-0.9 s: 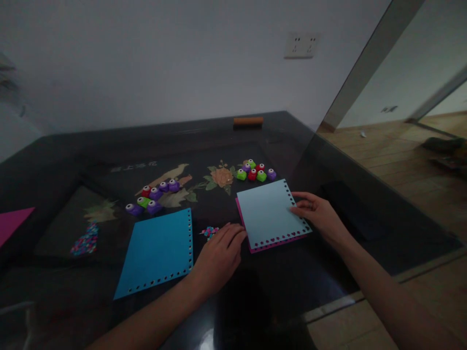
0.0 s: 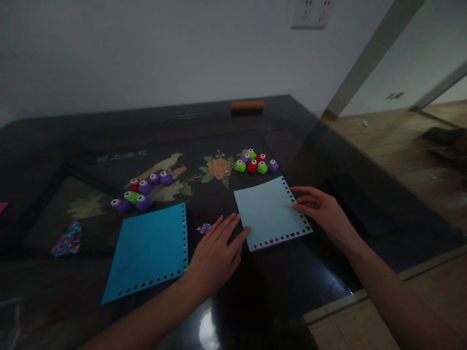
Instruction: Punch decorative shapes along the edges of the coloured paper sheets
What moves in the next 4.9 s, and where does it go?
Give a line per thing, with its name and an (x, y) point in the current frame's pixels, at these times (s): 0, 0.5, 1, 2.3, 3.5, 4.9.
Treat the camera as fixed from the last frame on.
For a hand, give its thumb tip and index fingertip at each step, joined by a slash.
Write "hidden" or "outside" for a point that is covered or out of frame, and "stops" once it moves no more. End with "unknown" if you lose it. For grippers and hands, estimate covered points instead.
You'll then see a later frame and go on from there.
light blue paper sheet: (271, 212) (270, 213) (270, 213) (270, 214) (270, 215) (264, 219)
left hand: (236, 245)/(250, 227) (238, 244)/(251, 231) (238, 249)/(248, 246) (245, 263)/(257, 256) (245, 264)/(259, 258) (130, 229)/(136, 213)
right hand: (291, 204)/(291, 191) (295, 201)/(295, 192) (294, 202)/(294, 194) (296, 203)/(296, 199) (280, 179)/(276, 181) (232, 188)/(227, 184)

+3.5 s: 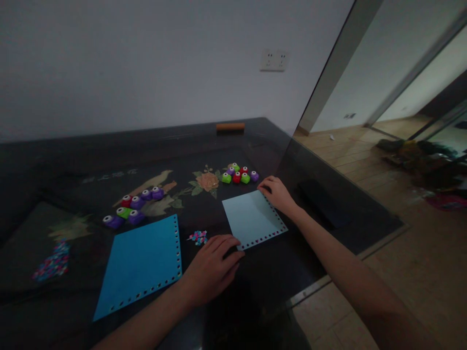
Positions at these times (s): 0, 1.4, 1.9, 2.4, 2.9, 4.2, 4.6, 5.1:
bright blue paper sheet: (142, 263) (142, 263) (142, 263) (142, 263) (144, 259) (158, 216) (191, 194) (204, 194)
left hand: (234, 262)/(245, 255) (124, 243)/(129, 228) (135, 255)/(133, 227) (136, 255)/(134, 228) (132, 252)/(129, 230) (137, 234)/(135, 251) (167, 215)/(164, 233) (179, 218)/(179, 236)
right hand: (261, 187)/(258, 190) (219, 196)/(215, 194) (168, 232)/(167, 213) (170, 232)/(167, 214) (173, 222)/(175, 221) (191, 186)/(196, 192) (216, 209)/(220, 213) (222, 211)/(225, 218)

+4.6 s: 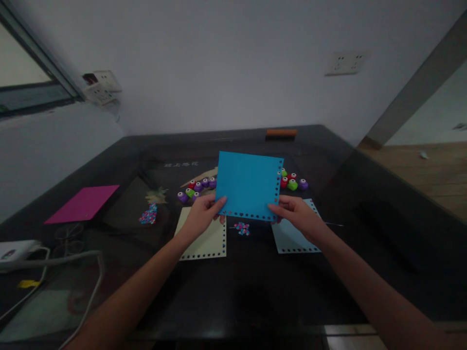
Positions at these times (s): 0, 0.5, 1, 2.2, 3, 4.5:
bright blue paper sheet: (249, 186) (258, 190) (262, 193) (266, 193) (268, 191) (269, 191)
left hand: (226, 200)/(222, 213) (234, 205)/(231, 220) (237, 208)/(237, 222) (213, 189)/(217, 196) (186, 196)/(183, 191) (189, 193)/(188, 189)

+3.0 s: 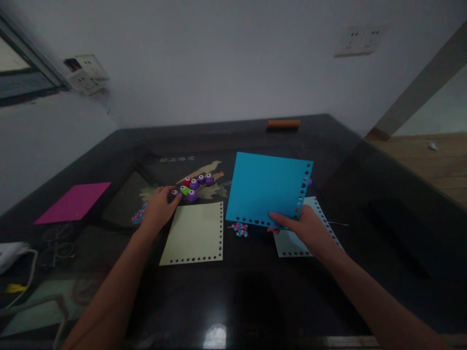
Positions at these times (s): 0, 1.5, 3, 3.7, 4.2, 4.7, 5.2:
left hand: (180, 195)/(177, 189) (183, 192)/(182, 187) (187, 195)/(184, 189) (185, 192)/(183, 188) (186, 182)/(183, 181) (191, 179)/(188, 181) (189, 179)/(186, 177)

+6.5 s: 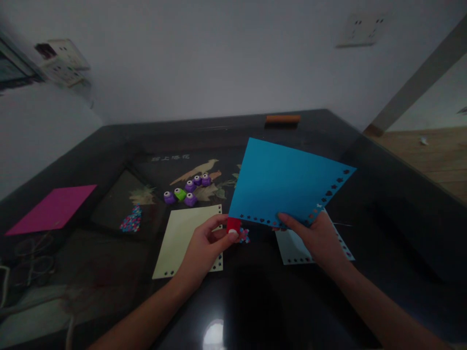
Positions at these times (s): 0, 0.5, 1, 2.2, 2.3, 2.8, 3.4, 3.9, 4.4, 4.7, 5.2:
bright blue paper sheet: (285, 185) (284, 187) (280, 189) (280, 194) stops
right hand: (278, 214)/(277, 212) (278, 216)/(276, 212) (274, 219)/(274, 218) stops

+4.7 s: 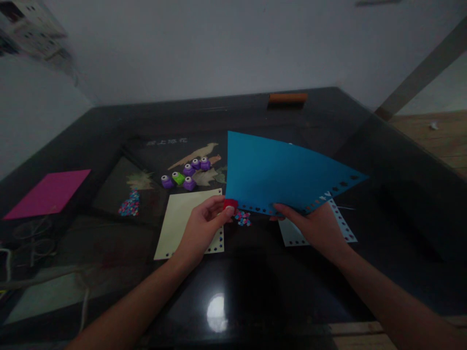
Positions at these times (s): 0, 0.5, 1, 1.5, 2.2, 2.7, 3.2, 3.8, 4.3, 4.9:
right hand: (275, 204)/(273, 191) (274, 204)/(272, 191) (274, 205)/(272, 189) (274, 205)/(272, 192) (274, 204)/(274, 195) (275, 205)/(275, 200) (275, 205)/(275, 204) (275, 205)/(275, 208) (275, 205)/(275, 207) (274, 206)/(272, 197)

